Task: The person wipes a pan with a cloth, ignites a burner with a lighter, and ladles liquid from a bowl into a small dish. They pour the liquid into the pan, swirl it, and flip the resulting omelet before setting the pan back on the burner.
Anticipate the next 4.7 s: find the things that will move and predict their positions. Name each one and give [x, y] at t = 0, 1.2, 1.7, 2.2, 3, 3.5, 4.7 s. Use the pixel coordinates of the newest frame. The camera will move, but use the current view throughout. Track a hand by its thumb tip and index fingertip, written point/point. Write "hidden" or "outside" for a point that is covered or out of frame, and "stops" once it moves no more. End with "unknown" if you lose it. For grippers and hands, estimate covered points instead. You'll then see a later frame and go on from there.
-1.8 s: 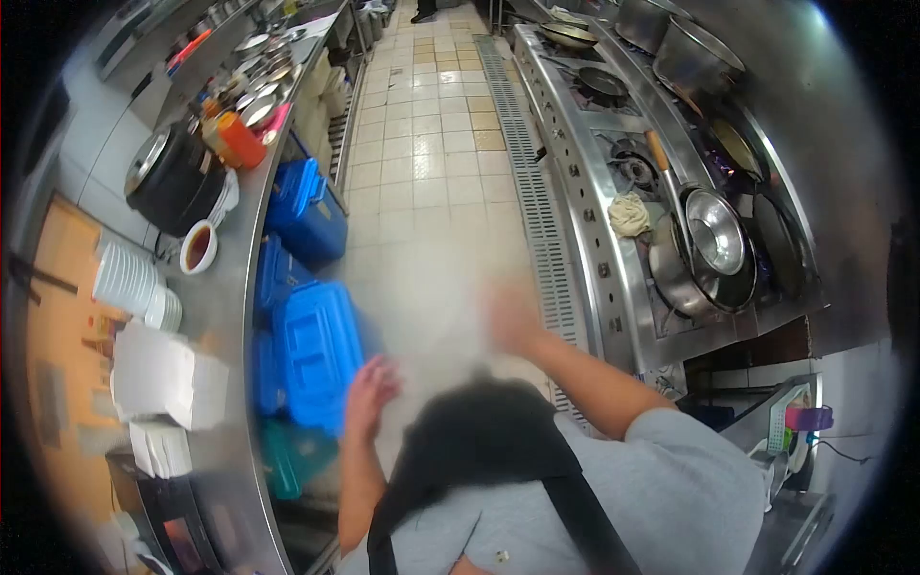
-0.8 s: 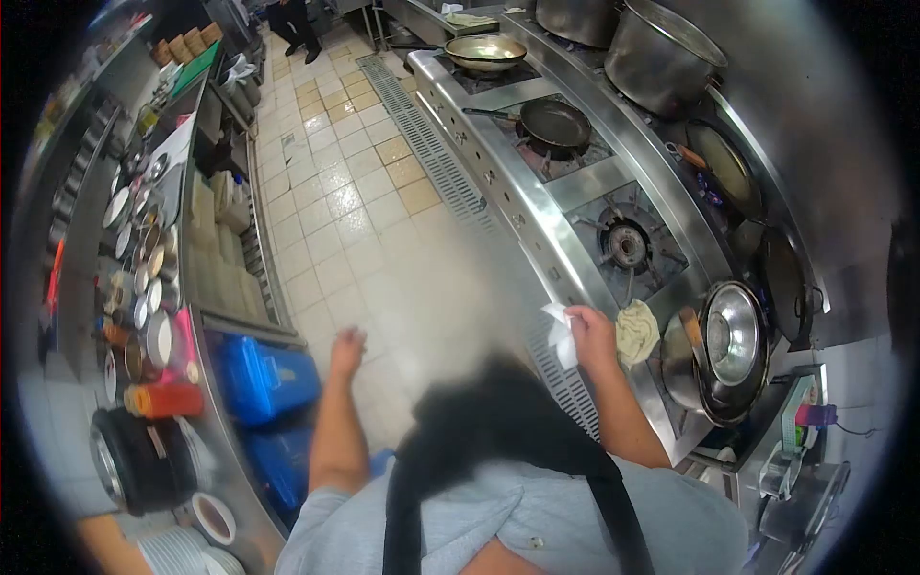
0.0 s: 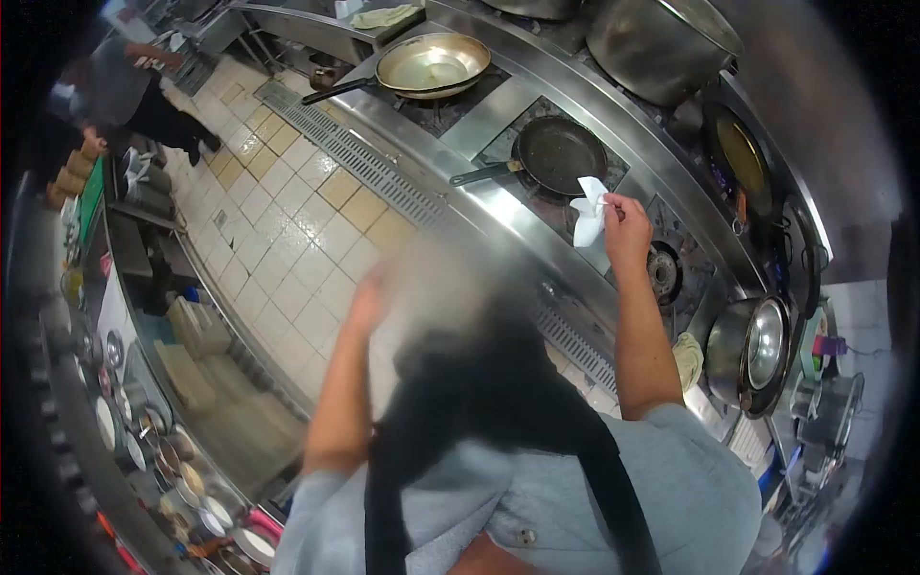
white paper towel: [589, 211] [537, 177] [527, 128] [576, 188] [570, 171] [534, 173] [578, 170]
left hand: [400, 271]/[394, 258] [475, 192]/[472, 194] [471, 199]/[466, 202] [485, 164]/[480, 169] [489, 160]/[479, 165] [483, 182]/[476, 184] [497, 182]/[486, 184]
right hand: [611, 203]/[610, 196] [549, 166]/[547, 165] [538, 124]/[536, 123] [593, 182]/[594, 181] [576, 173]/[576, 172] [542, 174]/[538, 174] [582, 171]/[582, 173]

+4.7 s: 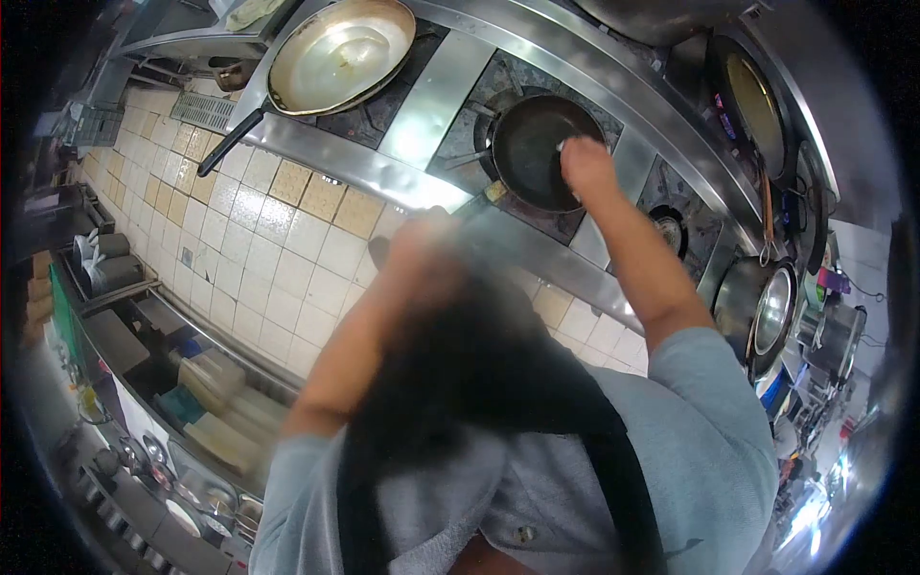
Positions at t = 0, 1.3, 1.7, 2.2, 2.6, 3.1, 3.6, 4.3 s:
white paper towel: [562, 147] [551, 117] [511, 152] [510, 152] [531, 110] [202, 216] [121, 259] hidden
small black frying pan: [546, 152] [533, 139] [534, 134] [530, 134] stops
left hand: [467, 225]/[453, 222] [445, 202]/[429, 205] [442, 202]/[426, 209] [451, 214]/[433, 210] [319, 260]/[310, 246] [175, 288]/[174, 273] [134, 257]/[135, 253] [87, 290]/[89, 290]
right hand: [568, 150]/[568, 149] [559, 116]/[557, 119] [524, 159]/[514, 153] [520, 155]/[512, 148] [541, 107]/[541, 98] [208, 196]/[198, 210] [105, 253]/[103, 258] [240, 98]/[243, 94]

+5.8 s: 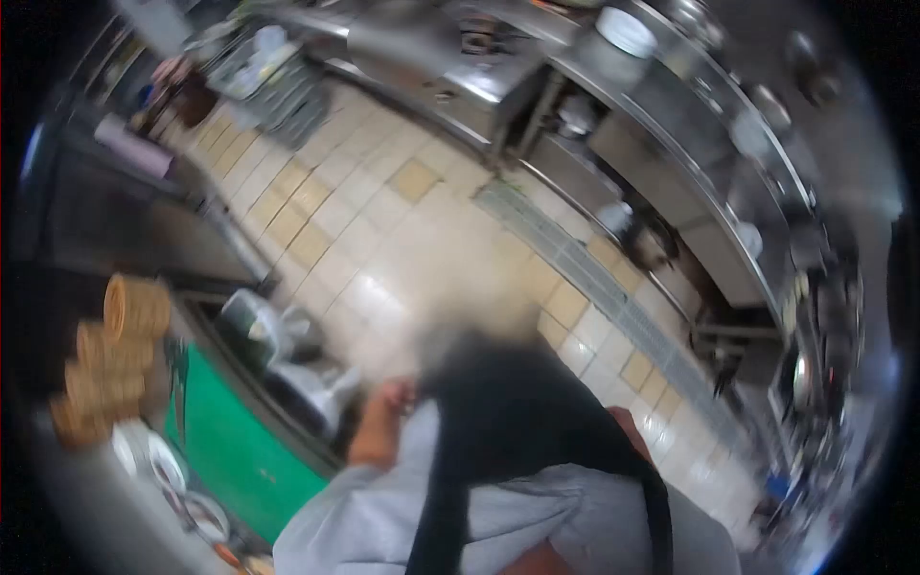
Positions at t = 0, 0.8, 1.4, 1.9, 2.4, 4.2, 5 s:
orange long-neck lighter: outside outside outside outside outside hidden [784, 493]
left hand: [410, 371]/[415, 376] [740, 357]/[735, 353] [841, 421]/[839, 470] [761, 461]/[757, 461] [688, 396]/[684, 393] [764, 441]/[758, 436] [762, 436]/[759, 436]
right hand: [600, 412]/[600, 414] [598, 521]/[601, 515] [627, 499]/[622, 498] [577, 500]/[574, 500] [663, 542]/[655, 543] outside [786, 497]/[790, 492]

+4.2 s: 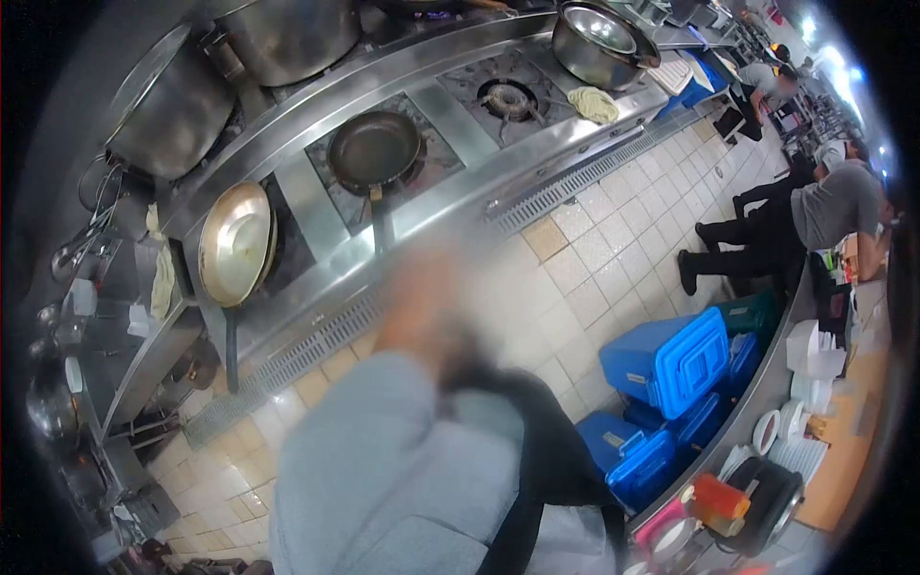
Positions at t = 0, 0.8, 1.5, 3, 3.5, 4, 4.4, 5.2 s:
orange long-neck lighter: hidden [636, 187] [484, 182] [436, 193] [470, 214] [588, 386] [588, 439] [585, 431]
left hand: [450, 240]/[441, 247] [448, 235]/[445, 242] [412, 264]/[417, 264] [443, 225]/[452, 222] [444, 241]/[445, 240] [428, 234]/[437, 237] stops
right hand: [750, 565]/[752, 567] [644, 206]/[640, 183] [500, 189]/[489, 171] [443, 201]/[445, 194] [479, 226]/[478, 216] [588, 394]/[590, 390] [590, 445]/[593, 444] [585, 437]/[586, 436]

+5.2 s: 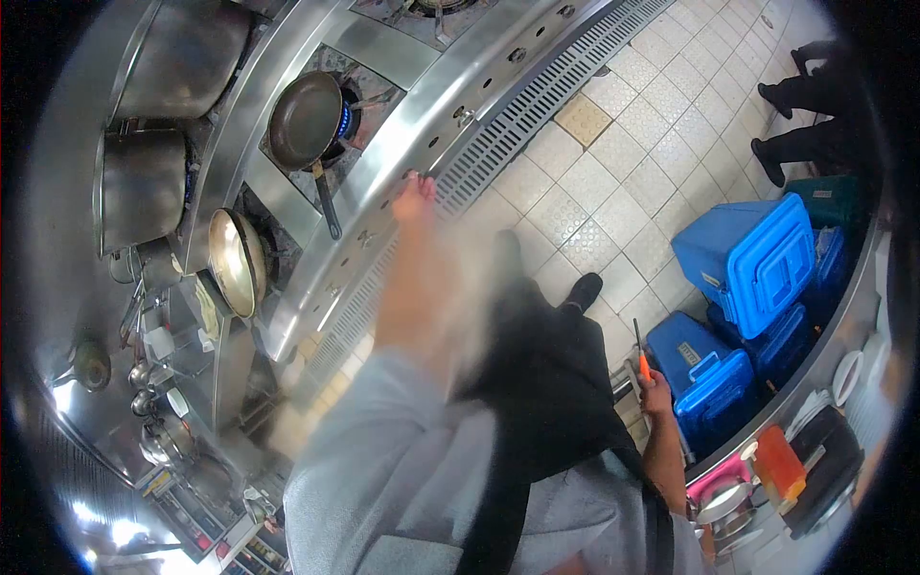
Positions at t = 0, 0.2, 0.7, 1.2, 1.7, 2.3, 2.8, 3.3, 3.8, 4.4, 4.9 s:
orange long-neck lighter: [643, 359] [645, 358] [678, 396] outside hidden hidden hidden hidden hidden hidden hidden
metal burner valve knob: [417, 177] [418, 177] hidden hidden hidden [413, 234] hidden hidden hidden hidden hidden
left hand: [413, 172]/[415, 173] [412, 172]/[415, 170] [460, 193]/[463, 190] [474, 265]/[476, 261] [490, 285]/[488, 280] [473, 310]/[470, 305] [446, 240]/[440, 234] [454, 278]/[454, 278] [529, 261]/[524, 261] [502, 247]/[503, 243] [550, 273]/[542, 275]
right hand: [638, 371]/[643, 367] [640, 371]/[645, 365] [662, 414]/[686, 399] outside outside [787, 507]/[792, 492] [729, 109]/[717, 95] unknown

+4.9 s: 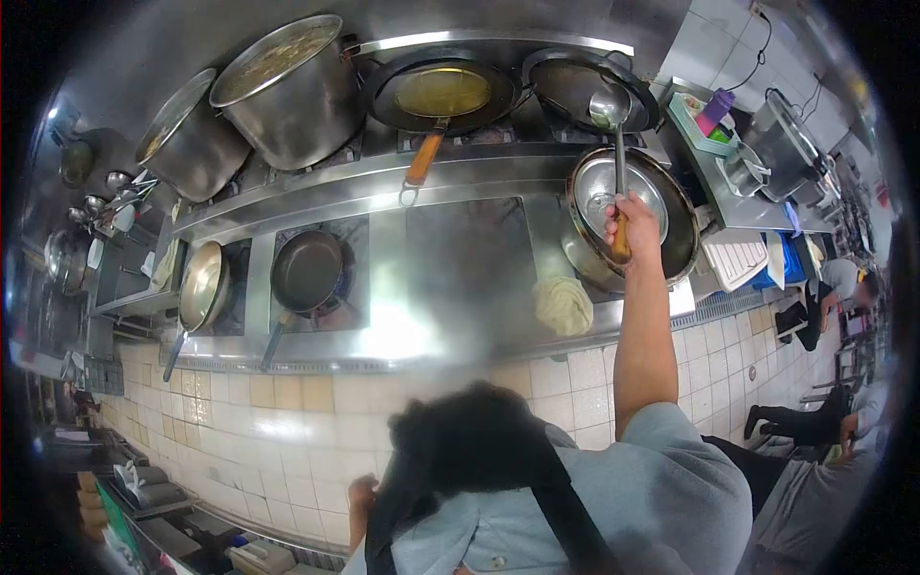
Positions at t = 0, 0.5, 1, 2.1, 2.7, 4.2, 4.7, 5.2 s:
small black frying pan: [308, 270] [308, 270] [308, 270] [307, 270] [321, 243] [333, 90] [376, 11] outside
steel ladle with wooden handle: [620, 168] [616, 160] [378, 256] [391, 284] [664, 311] [643, 282] stops
left hand: [378, 477]/[373, 473] [368, 470]/[367, 469] [350, 477]/[345, 470] [286, 335]/[288, 346] [315, 341]/[319, 348] [316, 173]/[324, 183] [340, 96]/[328, 110] [357, 49]/[341, 57]
right hand: [619, 194]/[618, 194] [631, 189]/[621, 203] [417, 308]/[385, 297] [385, 398]/[399, 344] [642, 368]/[658, 340] [634, 337]/[649, 306] stops

